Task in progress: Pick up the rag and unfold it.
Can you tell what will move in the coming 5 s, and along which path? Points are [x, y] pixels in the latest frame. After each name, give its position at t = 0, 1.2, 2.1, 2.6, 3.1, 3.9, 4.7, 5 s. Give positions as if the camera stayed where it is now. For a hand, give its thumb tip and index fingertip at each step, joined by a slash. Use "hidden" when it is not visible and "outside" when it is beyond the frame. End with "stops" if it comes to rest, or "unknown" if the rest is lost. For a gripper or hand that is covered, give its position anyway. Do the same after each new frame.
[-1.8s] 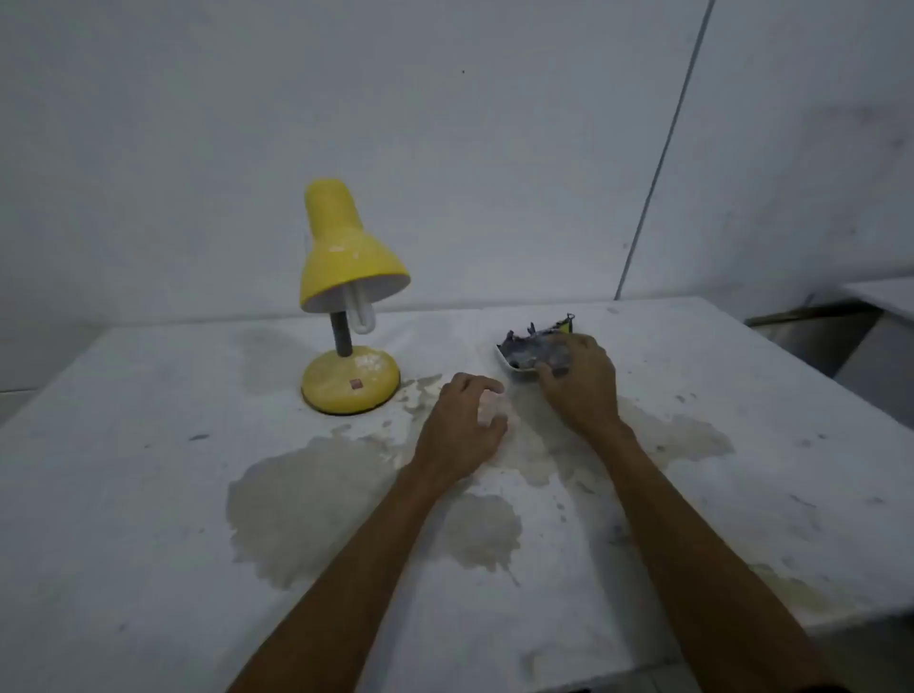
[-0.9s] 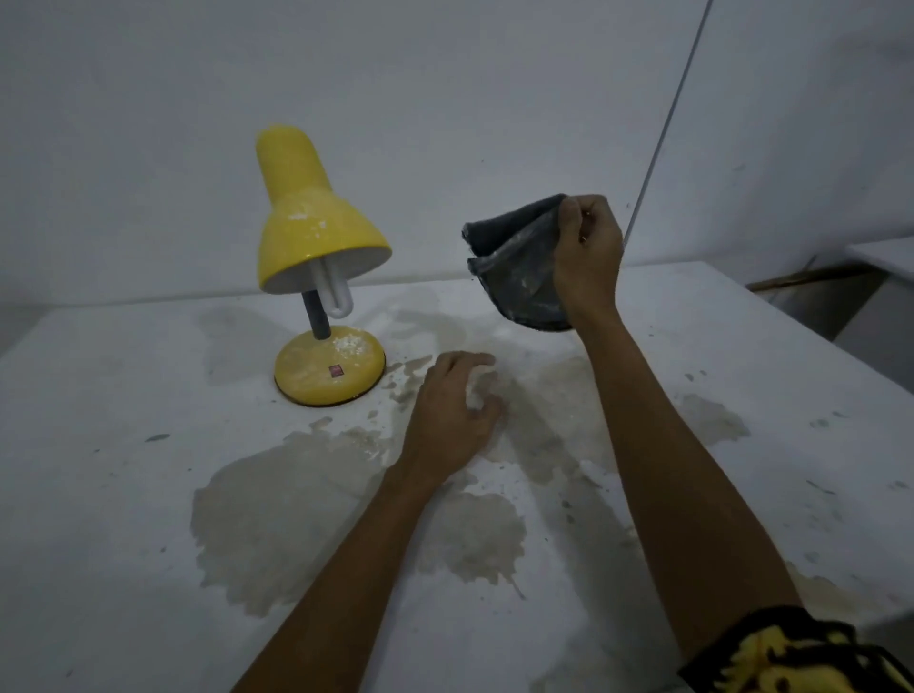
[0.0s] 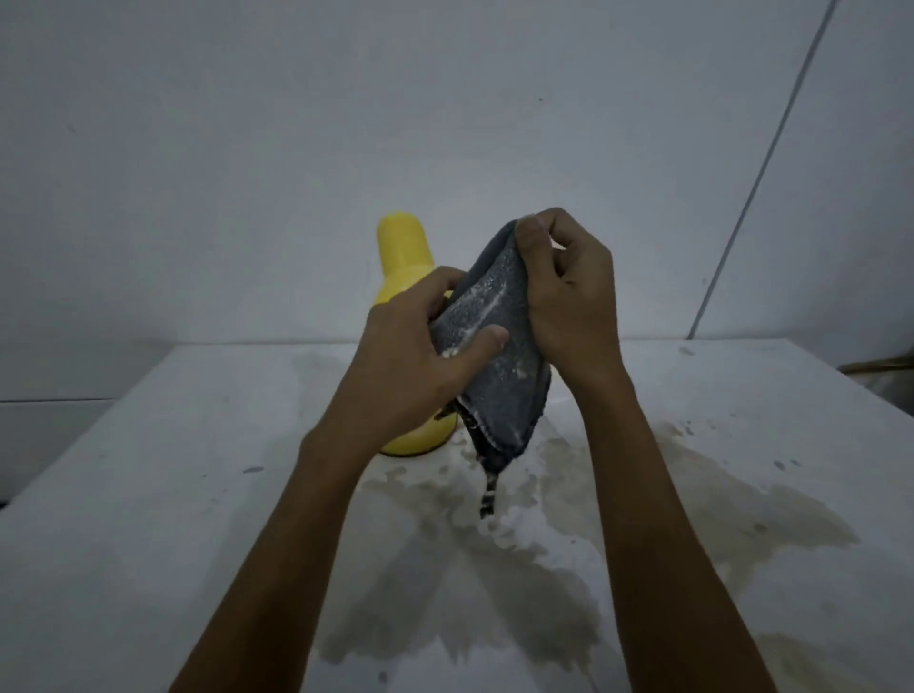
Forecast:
gray and yellow rag: [497, 343] [410, 346] [408, 330] [401, 286] [383, 318] [419, 344] [450, 287] [540, 272]
left hand: [502, 322]/[487, 285] [377, 251]/[388, 217] [402, 269]/[398, 223] [375, 283]/[355, 205] [346, 293]/[343, 235] [390, 317]/[399, 331] [422, 255]/[425, 256] [398, 311]/[335, 220]
right hand: [525, 221]/[515, 258] [449, 257]/[425, 237] [445, 340]/[414, 295] [443, 271]/[450, 226] [425, 304]/[425, 246] [439, 285]/[435, 291] [461, 271]/[435, 247] [554, 232]/[553, 226]

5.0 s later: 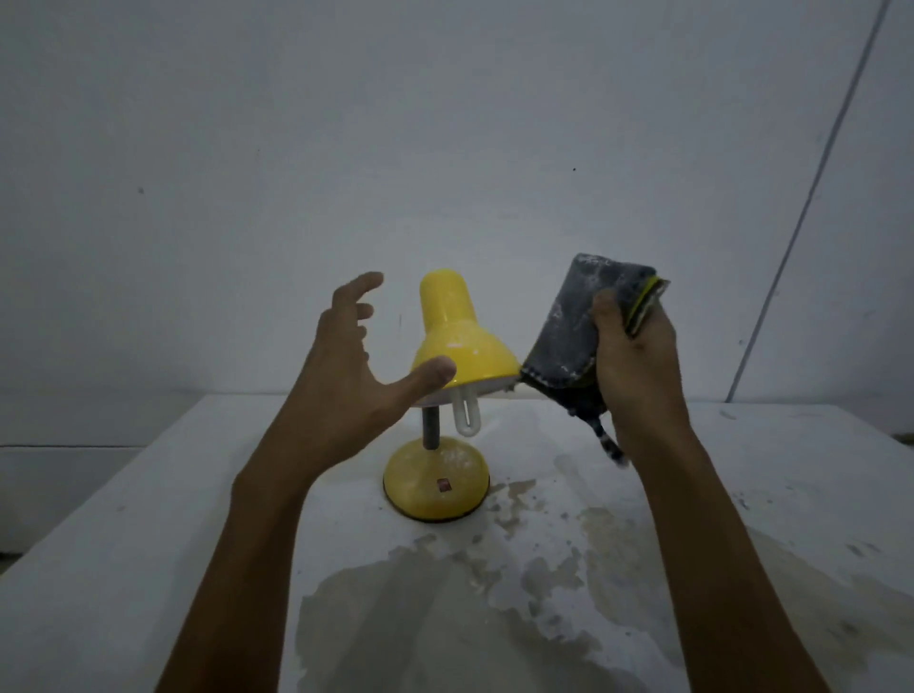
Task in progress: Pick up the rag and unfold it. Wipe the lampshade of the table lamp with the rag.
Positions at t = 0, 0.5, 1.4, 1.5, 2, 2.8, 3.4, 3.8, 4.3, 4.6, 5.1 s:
gray and yellow rag: [587, 329] [506, 319] [498, 343] [518, 340] [518, 343] [511, 328] [507, 325] [524, 362] [497, 331] [525, 365] [477, 339]
left hand: [449, 364]/[384, 274] [489, 381]/[430, 291] [480, 385]/[429, 292] [480, 384]/[428, 290] [483, 378]/[434, 290] [480, 374]/[434, 287] [482, 380]/[438, 288] [480, 376]/[442, 293] [472, 366]/[439, 293] [484, 384]/[431, 298] [486, 393]/[433, 303]
right hand: [603, 289]/[599, 284] [509, 326]/[493, 314] [506, 344]/[484, 321] [524, 334]/[493, 334] [505, 348]/[501, 323] [508, 330]/[490, 315] [509, 322]/[483, 315] [522, 333]/[510, 376] [494, 335]/[483, 320] [529, 327]/[506, 370] [467, 330]/[453, 311]

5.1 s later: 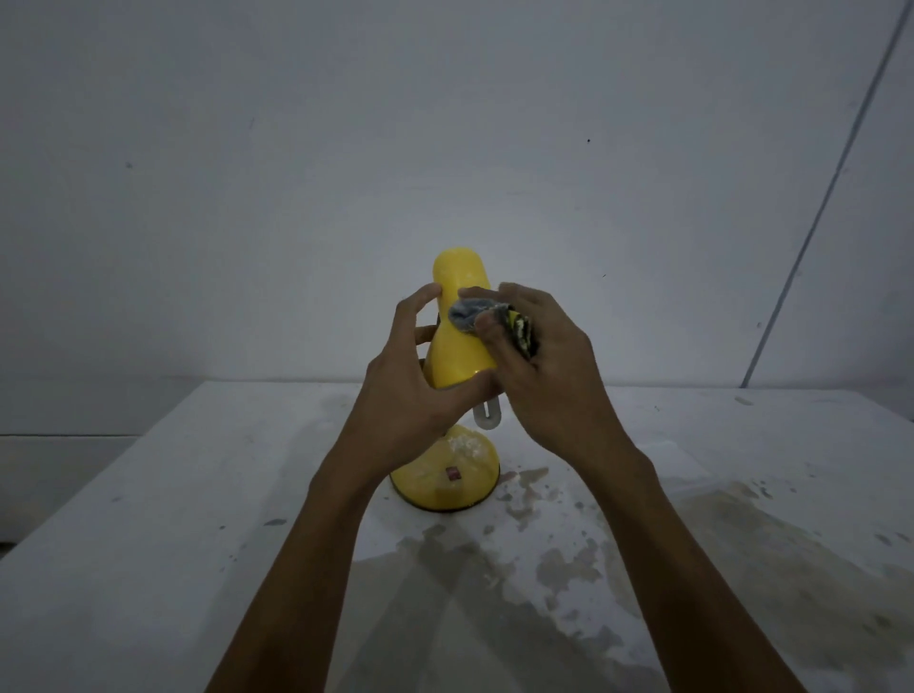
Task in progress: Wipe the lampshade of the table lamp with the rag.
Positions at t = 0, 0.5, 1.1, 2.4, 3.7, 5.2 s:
gray and yellow rag: [493, 317] [542, 335] [549, 342] [551, 342] [492, 286] [274, 262]
left hand: [504, 375]/[444, 279] [513, 374]/[449, 279] [516, 373]/[454, 281] [504, 346]/[451, 272] [503, 348]/[456, 284] [252, 221]/[271, 210]
right hand: [483, 306]/[466, 287] [537, 300]/[510, 301] [547, 308]/[518, 311] [557, 300]/[527, 327] [495, 280]/[476, 295] [525, 277]/[505, 263]

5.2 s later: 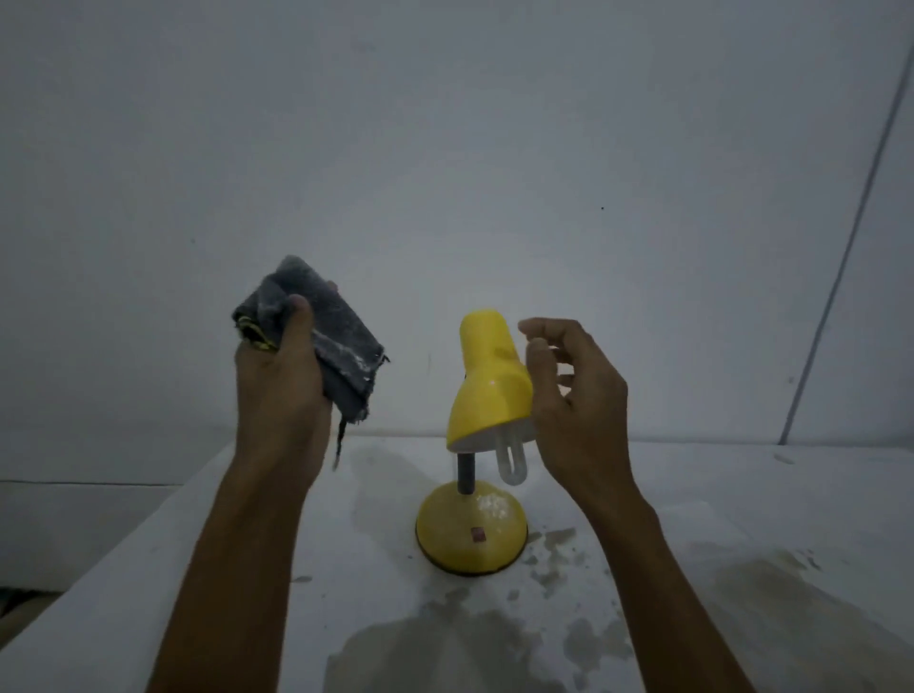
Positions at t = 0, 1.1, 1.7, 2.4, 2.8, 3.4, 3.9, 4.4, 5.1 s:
gray and yellow rag: [314, 332] [503, 376] [533, 395] [484, 375] [383, 311] [447, 363] [473, 359] [496, 391] [496, 381]
left hand: [298, 297]/[314, 287] [514, 392]/[513, 342] [546, 403]/[558, 362] [496, 376]/[490, 351] [383, 284]/[412, 307] [461, 366]/[475, 360] [482, 372]/[491, 347] [500, 394]/[507, 353] [506, 382]/[494, 345]
right hand: [541, 343]/[523, 330] [589, 350]/[528, 368] [579, 351]/[529, 370] [587, 354]/[528, 371] [581, 349]/[523, 364] [591, 345]/[530, 367] [596, 345]/[534, 368] [592, 341]/[530, 368] [580, 344]/[521, 364]

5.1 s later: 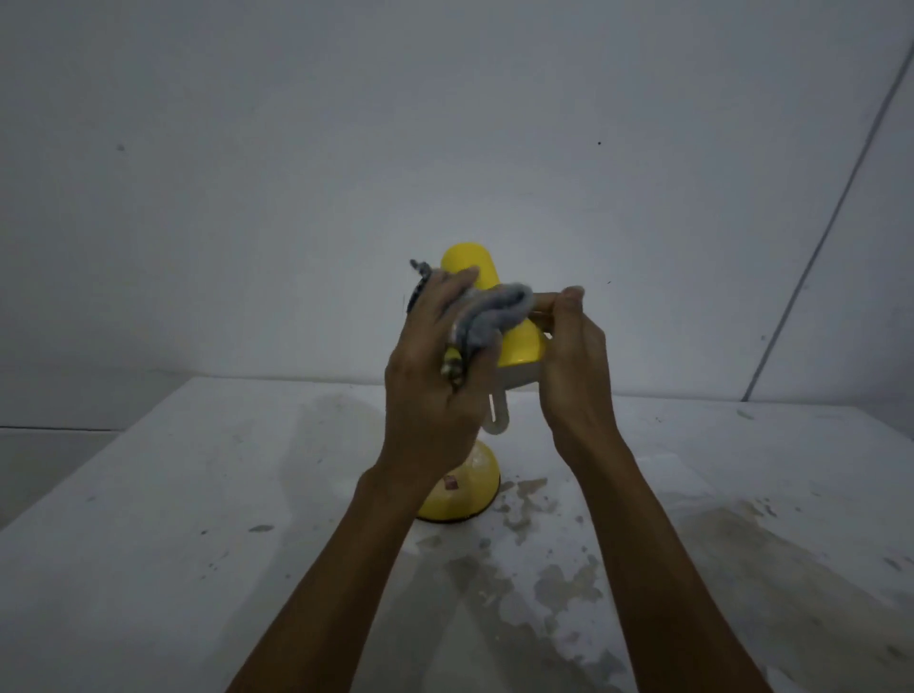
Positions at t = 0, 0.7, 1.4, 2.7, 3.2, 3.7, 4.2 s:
gray and yellow rag: [481, 320] [413, 397] [415, 389] [615, 293] [497, 282] [542, 295] [549, 301]
left hand: [495, 321]/[480, 281] [448, 323]/[447, 372] [435, 314]/[428, 382] [506, 315]/[436, 246] [518, 346]/[449, 265] [519, 350]/[450, 264] [521, 359]/[456, 264]
right hand: [575, 284]/[509, 305] [554, 299]/[510, 307] [550, 302]/[510, 309] [645, 268]/[607, 287] [522, 290]/[493, 261] [556, 299]/[526, 305] [567, 298]/[533, 293]

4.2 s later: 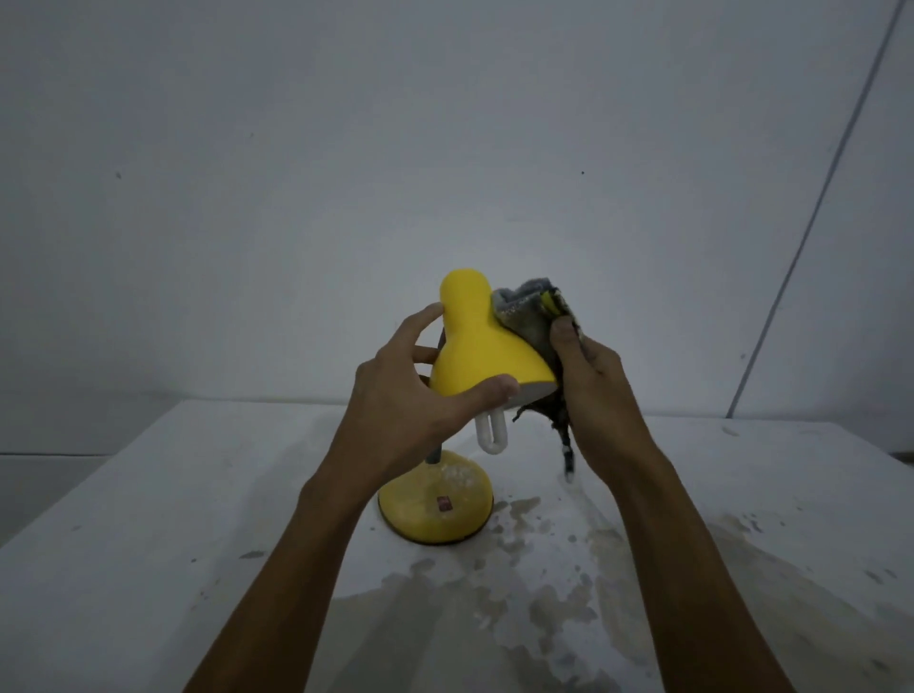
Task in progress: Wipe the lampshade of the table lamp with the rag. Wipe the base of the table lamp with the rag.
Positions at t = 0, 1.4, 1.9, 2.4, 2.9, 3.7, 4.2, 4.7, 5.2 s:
gray and yellow rag: [538, 326] [412, 320] [532, 322] [487, 316] [552, 390] [363, 480] [342, 372] [407, 434] [408, 462]
left hand: [513, 383]/[449, 291] [528, 388]/[353, 258] [522, 389]/[390, 270] [521, 385]/[451, 295] [511, 395]/[449, 299] [366, 418]/[362, 445] [354, 365]/[334, 369] [404, 448]/[398, 417] [425, 463]/[426, 455]
right hand: [555, 323]/[523, 318] [409, 306]/[412, 298] [558, 316]/[544, 361] [509, 311]/[482, 301] [566, 351]/[575, 403] [370, 463]/[358, 463] [445, 448]/[429, 457] [474, 456]/[482, 445] [467, 460]/[473, 449]

